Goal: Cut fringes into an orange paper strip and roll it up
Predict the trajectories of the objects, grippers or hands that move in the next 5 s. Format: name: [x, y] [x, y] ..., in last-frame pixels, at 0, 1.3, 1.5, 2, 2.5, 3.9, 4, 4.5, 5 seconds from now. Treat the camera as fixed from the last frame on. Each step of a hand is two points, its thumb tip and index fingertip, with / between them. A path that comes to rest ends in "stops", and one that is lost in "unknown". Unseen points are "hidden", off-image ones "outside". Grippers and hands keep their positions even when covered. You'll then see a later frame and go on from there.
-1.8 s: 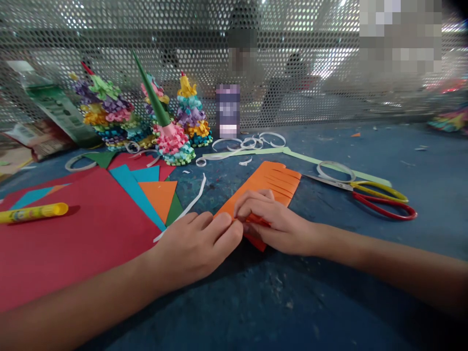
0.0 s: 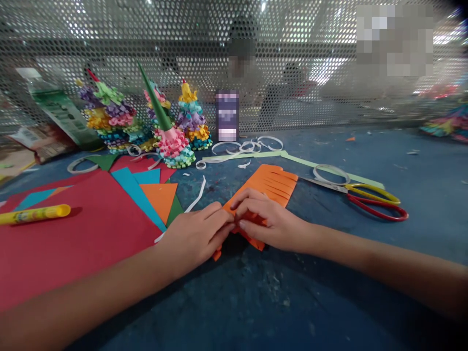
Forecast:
orange fringed paper strip: [255, 193] [257, 194] [258, 191] [258, 192] [259, 194] [262, 200] [263, 200] [263, 199] [259, 198]
left hand: [232, 227]/[230, 226] [232, 225]/[232, 226] [232, 221]/[229, 224] [230, 223]/[228, 224] [232, 225]/[231, 225] [229, 224]/[231, 218] [228, 224]/[230, 219] [227, 218]/[227, 216] [231, 219]/[227, 218]
right hand: [241, 225]/[239, 228] [239, 222]/[239, 220] [241, 221]/[238, 219] [240, 219]/[238, 220] [238, 218]/[239, 224] [236, 211]/[240, 219] [237, 211]/[240, 219] [237, 211]/[236, 218] [237, 214]/[237, 215]

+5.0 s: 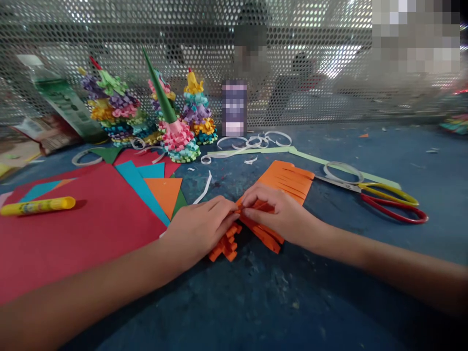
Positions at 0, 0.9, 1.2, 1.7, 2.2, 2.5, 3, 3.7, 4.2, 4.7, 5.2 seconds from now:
orange fringed paper strip: [268, 195] [248, 190] [247, 191] [259, 186] stops
left hand: [238, 215]/[234, 215] [256, 246]/[244, 232] [252, 239]/[244, 231] [244, 215]/[236, 216] [241, 217]/[236, 221] [241, 215]/[234, 220] [237, 220]/[234, 217] [239, 216]/[234, 221] [240, 228]/[236, 226] [241, 225]/[233, 230] [239, 221]/[231, 225]
right hand: [244, 211]/[244, 212] [252, 214]/[247, 217] [253, 213]/[250, 219] [248, 218]/[249, 220] [252, 220]/[248, 220] [248, 218]/[247, 220] [246, 215]/[248, 219] [246, 217]/[246, 219] [247, 218]/[249, 223] [247, 221]/[246, 223] [249, 218]/[249, 218]

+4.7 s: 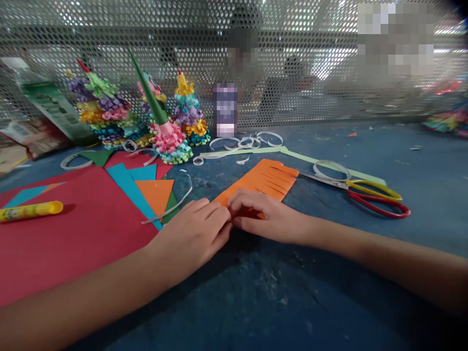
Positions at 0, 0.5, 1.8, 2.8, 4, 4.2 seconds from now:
left hand: [230, 225]/[223, 231] [228, 221]/[221, 226] [228, 230]/[227, 226] [229, 225]/[227, 222] stops

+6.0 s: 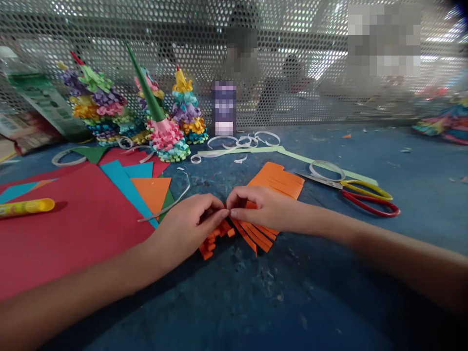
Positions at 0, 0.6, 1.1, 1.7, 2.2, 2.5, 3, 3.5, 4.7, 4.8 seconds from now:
orange fringed paper strip: [260, 195] [260, 196] [261, 197] [252, 194] [251, 217] [251, 219] [252, 218] [251, 218] [257, 219] [255, 215]
left hand: [226, 211]/[222, 217] [225, 217]/[221, 219] [224, 214]/[217, 215] [222, 213]/[217, 212] [224, 216]/[225, 214] [228, 222]/[225, 218] [223, 218]/[213, 214] [223, 211]/[214, 210] [232, 229]/[219, 219] [233, 235]/[221, 221]
right hand: [233, 215]/[230, 215] [234, 215]/[232, 216] [233, 211]/[234, 216] [227, 224]/[226, 225] [234, 216]/[230, 206] [235, 222]/[229, 208] [230, 212]/[230, 211] [228, 206]/[233, 209] [231, 223]/[233, 223] [233, 229]/[234, 229]

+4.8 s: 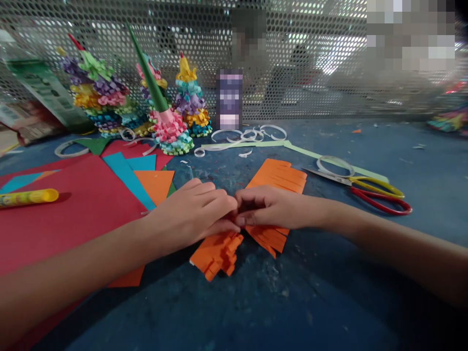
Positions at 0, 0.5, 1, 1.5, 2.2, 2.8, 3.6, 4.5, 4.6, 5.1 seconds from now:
orange fringed paper strip: [262, 210] [264, 213] [263, 216] [263, 216] [234, 196] [238, 186] [253, 182] stops
left hand: [239, 229]/[226, 215] [230, 221]/[222, 215] [231, 214]/[221, 211] [227, 211]/[217, 213] [205, 187]/[199, 187] [227, 223]/[218, 222] [226, 204]/[222, 208] [224, 210]/[223, 209] [224, 211]/[221, 213] [233, 202]/[223, 215]
right hand: [238, 223]/[239, 224] [230, 218]/[234, 219] [229, 207]/[238, 214] [228, 207]/[231, 207] [244, 186]/[241, 189] [240, 205]/[235, 210] [232, 207]/[231, 213] [230, 211]/[231, 212] [231, 212]/[231, 214] [235, 211]/[233, 212]

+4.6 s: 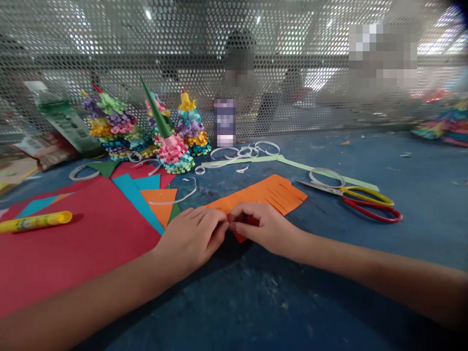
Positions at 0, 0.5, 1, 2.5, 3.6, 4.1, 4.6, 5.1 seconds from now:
left hand: [224, 226]/[221, 228] [231, 217]/[223, 229] [227, 223]/[226, 224] [225, 226]/[220, 229] [228, 227]/[228, 232] [228, 223]/[227, 228] stops
right hand: [230, 227]/[230, 228] [234, 225]/[232, 226] [237, 221]/[238, 227] [234, 224]/[234, 228] [235, 227]/[240, 232] [233, 226]/[237, 231] [232, 227]/[232, 230] [234, 226]/[233, 228]

